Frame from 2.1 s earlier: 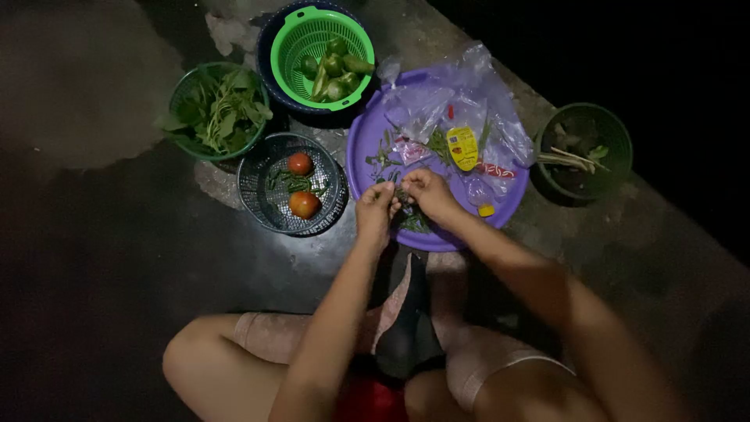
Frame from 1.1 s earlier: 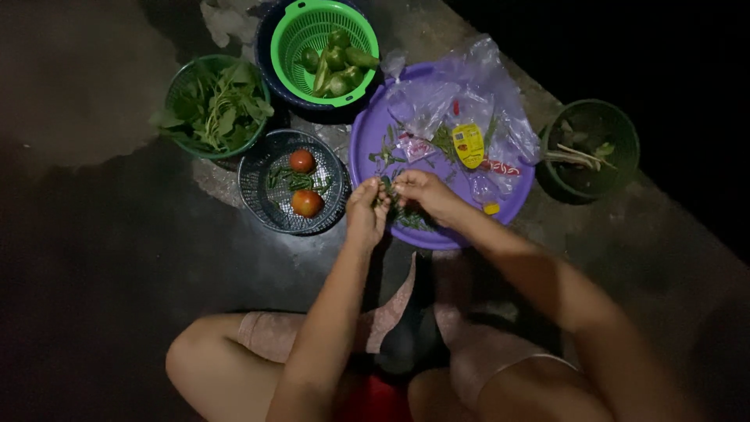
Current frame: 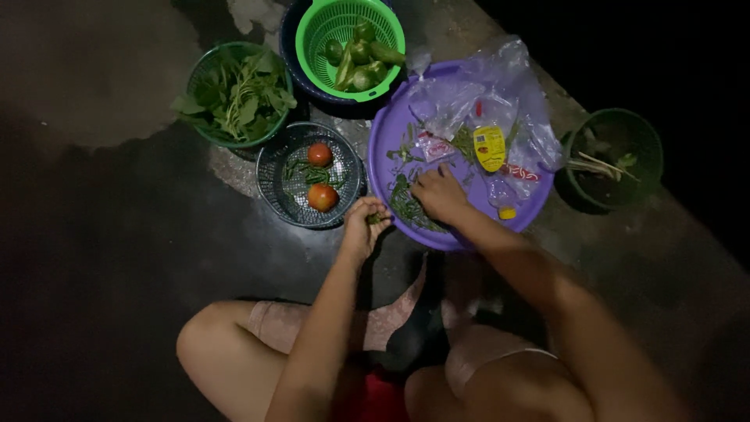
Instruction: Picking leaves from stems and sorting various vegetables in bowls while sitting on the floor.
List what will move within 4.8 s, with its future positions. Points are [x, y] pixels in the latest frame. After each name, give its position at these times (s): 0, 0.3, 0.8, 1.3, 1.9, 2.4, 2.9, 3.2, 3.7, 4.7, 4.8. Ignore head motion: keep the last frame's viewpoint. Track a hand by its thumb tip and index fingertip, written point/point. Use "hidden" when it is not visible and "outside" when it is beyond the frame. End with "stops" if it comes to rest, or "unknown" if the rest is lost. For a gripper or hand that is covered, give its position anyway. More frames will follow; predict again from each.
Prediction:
handful of small green chilies: [374, 218] [388, 206] [398, 198] [369, 210] [375, 225] [392, 208] [398, 201] hidden hidden hidden hidden
left hand: [371, 206]/[378, 201] [393, 189]/[392, 186] [399, 178]/[403, 182] [366, 196]/[371, 191] [372, 208]/[380, 205] [394, 190]/[400, 186] [400, 185]/[404, 182] [409, 189]/[411, 190] [409, 187]/[411, 185] [413, 175]/[418, 181] [405, 173]/[411, 180]
right hand: [421, 197]/[417, 195] [414, 184]/[415, 177] [416, 182]/[415, 181] [420, 184]/[416, 177] [402, 204]/[405, 201] [404, 186]/[400, 186] [420, 185]/[419, 187] [416, 190]/[418, 192] [411, 192]/[411, 195] [425, 182]/[424, 185] [424, 183]/[421, 182]

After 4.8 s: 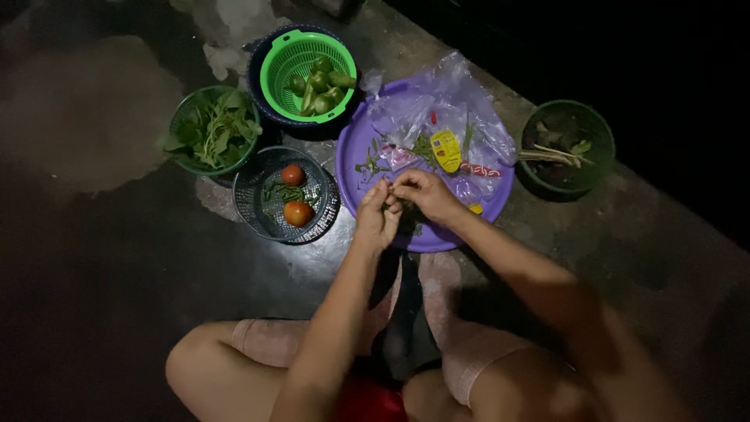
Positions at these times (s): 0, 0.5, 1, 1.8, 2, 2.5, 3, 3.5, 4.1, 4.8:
left hand: [380, 181]/[386, 187] [371, 196]/[381, 190] [373, 185]/[389, 181] [373, 187]/[382, 188] [367, 192]/[374, 194] [365, 193]/[385, 176] [369, 205]/[378, 182] [366, 200]/[372, 190] [387, 196]/[391, 196] [381, 193]/[389, 200]
right hand: [398, 188]/[396, 188] [414, 184]/[412, 180] [407, 172]/[405, 168] [395, 191]/[395, 194] [405, 184]/[402, 185] [415, 230]/[411, 215] [414, 224]/[411, 220] [410, 201]/[409, 199] [404, 195]/[403, 192] [394, 199]/[392, 199]

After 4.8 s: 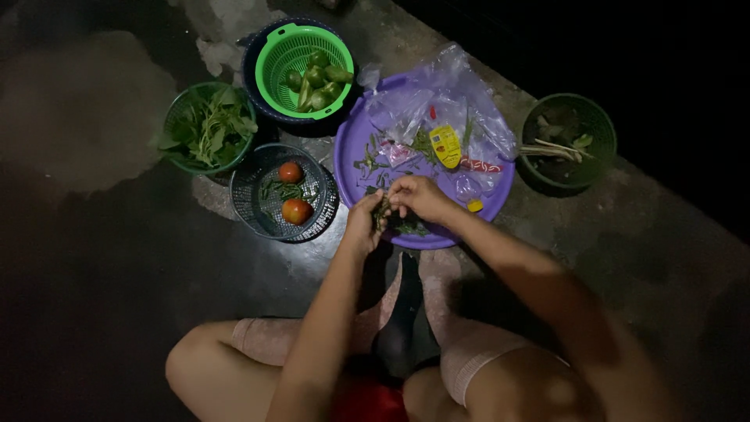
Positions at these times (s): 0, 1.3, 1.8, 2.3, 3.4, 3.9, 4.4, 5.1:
handful of small green chilies: [379, 213] [372, 209] [377, 209] [374, 210] [375, 215] [370, 208] [356, 201] [289, 184]
left hand: [379, 191]/[387, 198] [368, 182]/[373, 191] [370, 180]/[373, 189] [373, 183]/[377, 190] [378, 186]/[380, 200] [369, 186]/[372, 195] [341, 181]/[362, 178] [305, 187]/[313, 185]
right hand: [392, 197]/[390, 197] [386, 193]/[383, 195] [387, 189]/[386, 184] [389, 192]/[388, 191] [388, 200]/[389, 201] [402, 185]/[400, 183] [386, 176]/[381, 172] [372, 171]/[374, 171]

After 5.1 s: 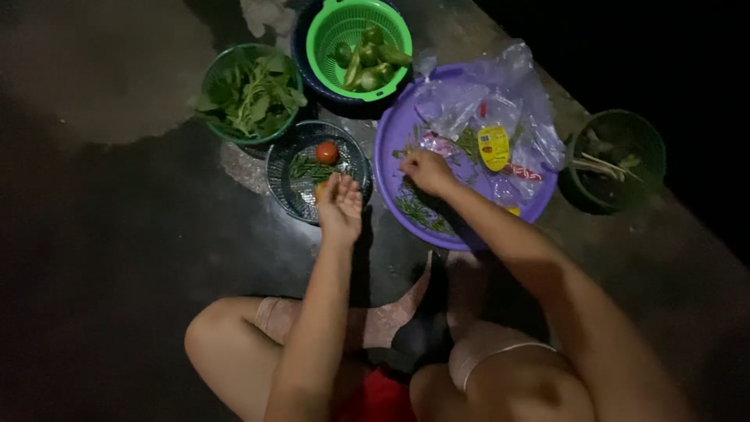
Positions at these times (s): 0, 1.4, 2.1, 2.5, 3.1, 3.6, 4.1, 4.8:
left hand: [332, 177]/[339, 175] [439, 195]/[443, 189] [428, 197]/[430, 190] [426, 199]/[428, 187] [441, 182]/[445, 176] [414, 179]/[418, 180] [448, 175]/[454, 166] [449, 169]/[452, 170]
right hand: [402, 167]/[404, 167] [442, 193]/[438, 193] [443, 192]/[438, 181] [445, 196]/[443, 191] [460, 185]/[456, 179] [474, 163]/[471, 160] [471, 164]/[467, 160] [466, 171]/[464, 166]

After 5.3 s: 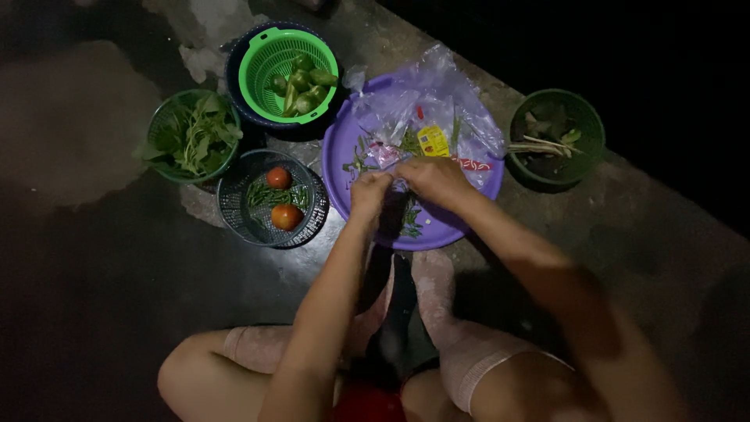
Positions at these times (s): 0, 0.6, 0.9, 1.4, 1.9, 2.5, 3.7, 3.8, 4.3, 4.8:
small handful of green chilies: hidden [349, 221] [359, 238] [360, 214] [367, 194] [361, 196] [370, 214] [372, 211] [376, 206] [376, 224]
left hand: [390, 175]/[391, 179] [347, 204]/[353, 203] [356, 223]/[365, 219] [360, 201]/[362, 195] [370, 174]/[371, 178] [358, 180]/[363, 184] [369, 197]/[372, 192] [373, 193]/[375, 190] [376, 185]/[378, 191] [385, 198]/[389, 206]
right hand: [408, 179]/[401, 174] [397, 186]/[393, 181] [392, 199]/[393, 195] [372, 193]/[371, 186] [381, 170]/[374, 163] [390, 185]/[390, 187] [386, 196]/[388, 194] [389, 194]/[390, 193] [389, 192]/[389, 190] [397, 216]/[394, 218]

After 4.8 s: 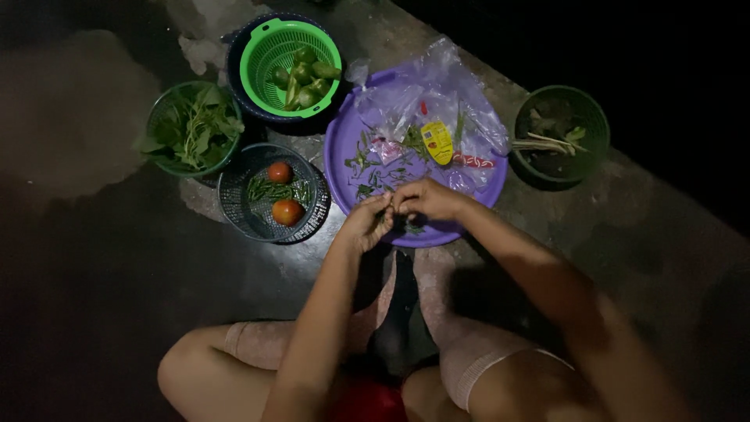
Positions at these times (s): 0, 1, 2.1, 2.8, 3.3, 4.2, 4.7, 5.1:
long green vegetable: [326, 70] [326, 70] [326, 70] [326, 70] [326, 70] [329, 55] [347, 82] [391, 137]
small handful of green chilies: [379, 218] [370, 218] [383, 194] [377, 197] [355, 199] [313, 171] hidden hidden
left hand: [387, 192]/[392, 200] [369, 205]/[378, 199] [385, 173]/[392, 172] [378, 176]/[384, 181] [347, 183]/[354, 183] [323, 165]/[318, 153] [359, 119]/[329, 84] [398, 152]/[392, 137]
right hand: [400, 210]/[397, 213] [421, 213]/[418, 208] [392, 175]/[396, 179] [391, 184]/[389, 187] [421, 184]/[409, 172] [365, 75]/[369, 71] [375, 85]/[379, 79] [453, 123]/[458, 131]

